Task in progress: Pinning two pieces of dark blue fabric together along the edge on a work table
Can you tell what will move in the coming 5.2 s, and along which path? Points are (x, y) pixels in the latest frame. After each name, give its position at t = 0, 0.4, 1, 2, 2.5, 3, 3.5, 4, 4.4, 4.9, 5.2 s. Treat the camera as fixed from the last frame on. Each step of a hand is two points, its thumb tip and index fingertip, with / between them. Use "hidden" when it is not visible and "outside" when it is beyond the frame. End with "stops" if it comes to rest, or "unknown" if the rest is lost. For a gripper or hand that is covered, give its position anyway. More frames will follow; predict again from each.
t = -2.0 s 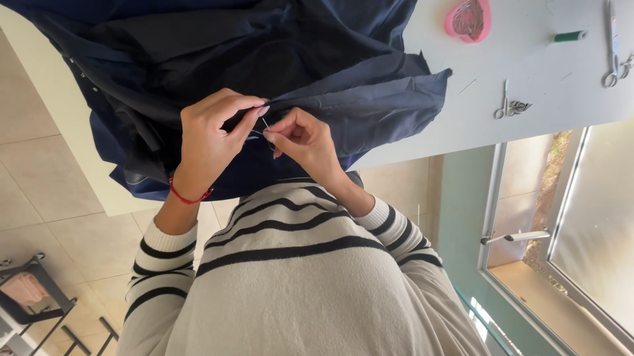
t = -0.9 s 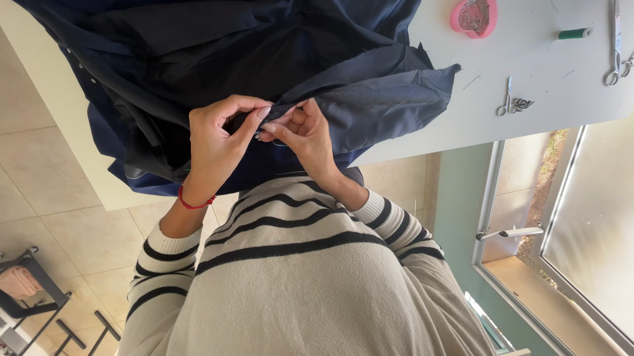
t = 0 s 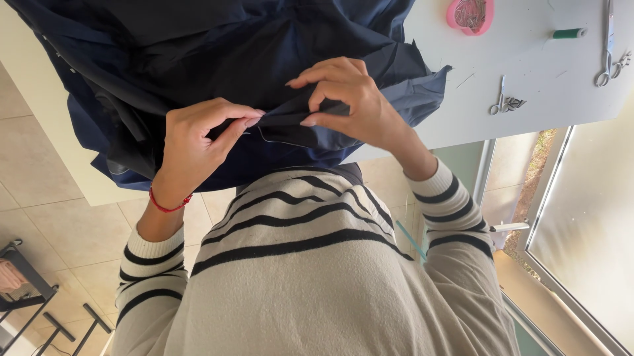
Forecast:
dark blue fabric: (233, 74) (234, 72) (233, 66) (292, 67) (292, 60) (290, 63) (291, 66) (250, 68) stops
sewing pin with pale pink head: hidden hidden (251, 125) hidden hidden hidden hidden hidden (195, 140) (197, 143) (198, 144)
sewing pin with red head: hidden hidden hidden hidden hidden hidden hidden (311, 130) (300, 128) (295, 129) (291, 131)
left hand: (251, 114)/(259, 114) (247, 112)/(255, 113) (246, 111)/(252, 105) (301, 120)/(294, 115) (298, 115)/(293, 110) (303, 119)/(298, 112) (308, 118)/(301, 112) (294, 109)/(302, 110) (295, 114)/(302, 115) (301, 114)/(312, 115) (298, 107)/(308, 107)
right hand: (301, 123)/(316, 116) (301, 106)/(317, 101) (306, 113)/(317, 90) (474, 18)/(481, 20) unknown

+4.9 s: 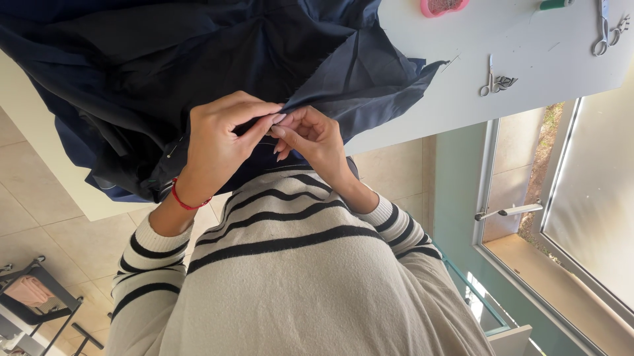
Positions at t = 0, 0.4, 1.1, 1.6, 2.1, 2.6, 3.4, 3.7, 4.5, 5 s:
dark blue fabric: (218, 69) (218, 69) (221, 72) (213, 75) (215, 74) (213, 73) (218, 70) (223, 68) (287, 51) (304, 39)
sewing pin with pale pink head: (173, 150) (175, 151) (169, 150) hidden hidden hidden (174, 141) (187, 139) hidden hidden
sewing pin with red head: (273, 128) (270, 130) (274, 132) (261, 134) (255, 137) (255, 141) (205, 141) hidden hidden hidden
left hand: (274, 111)/(284, 112) (270, 105)/(279, 104) (269, 123)/(280, 121) (258, 124)/(264, 119) (249, 124)/(258, 122) (250, 130)/(259, 128) (323, 119)/(303, 95) (319, 116)/(315, 106) (305, 100)/(299, 94) (311, 98)/(304, 89)
right hand: (277, 132)/(278, 125) (278, 129)/(286, 121) (317, 124)/(335, 114) (316, 110)/(331, 98) (320, 102)/(332, 98) (319, 101)/(325, 89) (326, 105)/(326, 102) (324, 105)/(324, 100) outside outside

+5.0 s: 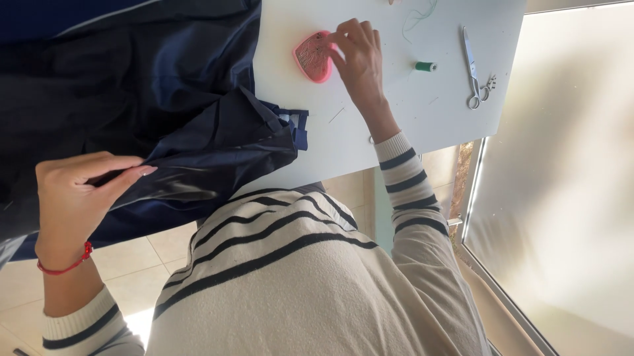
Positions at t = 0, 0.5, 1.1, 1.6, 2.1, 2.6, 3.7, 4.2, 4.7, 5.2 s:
dark blue fabric: (139, 109) (136, 117) (139, 125) (138, 126) (124, 134) (54, 166) (71, 162) (72, 162) (73, 162) (67, 179)
sewing pin with pale head: hidden hidden hidden hidden hidden hidden (172, 199) (169, 198) (172, 199) (158, 219)
left hand: (153, 169)/(142, 161) (160, 174)/(151, 166) (168, 177)/(159, 167) (168, 179)/(158, 169) (164, 178)/(153, 169) (152, 188)/(141, 183) (156, 195)/(163, 198) (157, 193)/(160, 197) (158, 192)/(160, 191) (152, 213)/(163, 219)
right hand: (326, 43)/(328, 39) (323, 49)/(328, 49) (329, 58)/(332, 55) (334, 49)/(330, 53) (319, 65)/(324, 66) (200, 331)/(191, 333) (169, 207)/(174, 200) (171, 200)/(172, 195) (171, 204)/(179, 190) (195, 212)/(196, 188)

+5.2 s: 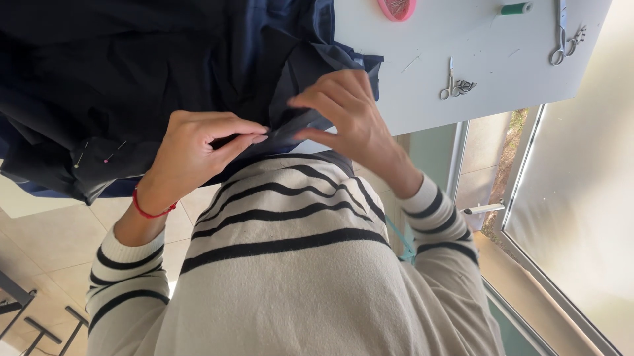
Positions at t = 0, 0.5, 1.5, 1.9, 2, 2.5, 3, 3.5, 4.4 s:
dark blue fabric: (183, 79) (167, 82) (172, 86) (171, 88) (174, 90) (172, 93) (189, 80) (195, 65) (190, 66)
sewing pin with pale pink head: hidden hidden hidden hidden hidden (128, 154) (158, 144) (160, 137) (158, 134)
sewing pin with red head: hidden hidden hidden hidden hidden (187, 150) (207, 126) (209, 118) (207, 116)
sewing pin with pale head: (249, 143) (239, 159) (230, 155) (227, 153) (228, 139) hidden hidden hidden hidden
left hand: (253, 128)/(265, 134) (236, 146)/(251, 133) (227, 159)/(220, 126) (223, 153)/(225, 128) (237, 158)/(228, 120) (296, 133)/(281, 121) (287, 92)/(280, 91) (287, 84)/(282, 82) (288, 87)/(283, 84)
right hand: (289, 136)/(293, 108) (291, 138)/(309, 122) (327, 99)/(351, 93) (334, 98)/(356, 97) (336, 100)/(360, 98) (333, 97)/(352, 98) (316, 72)/(331, 73) outside outside

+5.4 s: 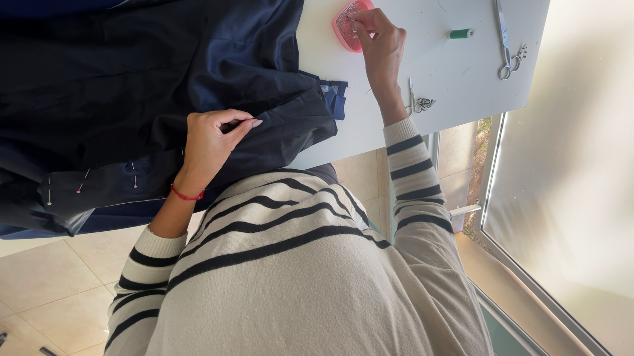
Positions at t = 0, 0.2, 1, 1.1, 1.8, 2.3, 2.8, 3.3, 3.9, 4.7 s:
sewing pin with pale head: hidden hidden hidden (387, 28) (261, 143) (268, 146) (264, 145) hidden hidden (253, 146)
left hand: (259, 123)/(255, 121) (260, 122)/(256, 121) (260, 124)/(255, 125) (261, 125)/(255, 124) (258, 130)/(261, 131) (269, 138)/(273, 138) (263, 128)/(263, 125) (265, 137)/(262, 125) (259, 145)/(256, 129) (245, 132)/(240, 120)
right hand: (357, 24)/(353, 23) (357, 19)/(354, 21) (386, 21)/(385, 18) (390, 29)/(386, 27) (264, 152)/(263, 145) (266, 148)/(268, 145) (265, 148)/(269, 143) (293, 143)/(304, 122) (289, 130)/(309, 121) (303, 103)/(316, 99)

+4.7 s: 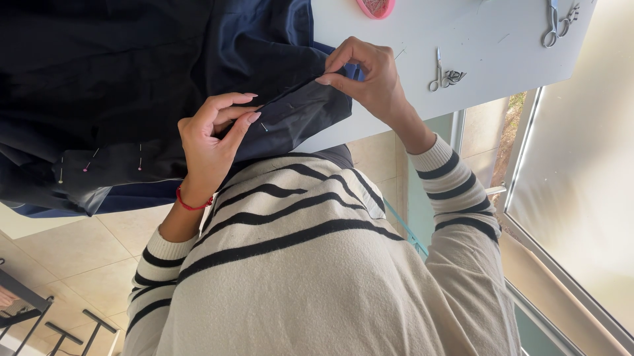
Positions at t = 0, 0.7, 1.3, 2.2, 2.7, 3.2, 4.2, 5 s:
dark blue fabric: (173, 89) (178, 90) (183, 80) (185, 70) (186, 79) stops
sewing pin with pale pink head: (140, 157) (140, 157) (142, 150) (140, 142) (139, 147) (140, 148) stops
sewing pin with red head: hidden (195, 147) (195, 138) (192, 126) (192, 132) (193, 134) (196, 142) (197, 138)
sewing pin with pale head: hidden (219, 144) (222, 133) (228, 115) hidden hidden hidden hidden
sewing pin with pale head: hidden hidden hidden hidden (406, 10) (304, 99) (300, 110) hidden
left hand: (255, 112)/(249, 99) (324, 98)/(298, 84) (307, 81)/(301, 85) (308, 76)/(302, 74) (306, 78)/(302, 78) (302, 83)/(303, 86) (301, 93)/(300, 95) (306, 108)/(309, 107)
right hand: (317, 79)/(331, 73) (324, 84)/(340, 80) (317, 80)/(337, 78) outside (409, 13)/(412, 18) (303, 111)/(309, 116) (302, 110)/(304, 113) (315, 120)/(330, 114)

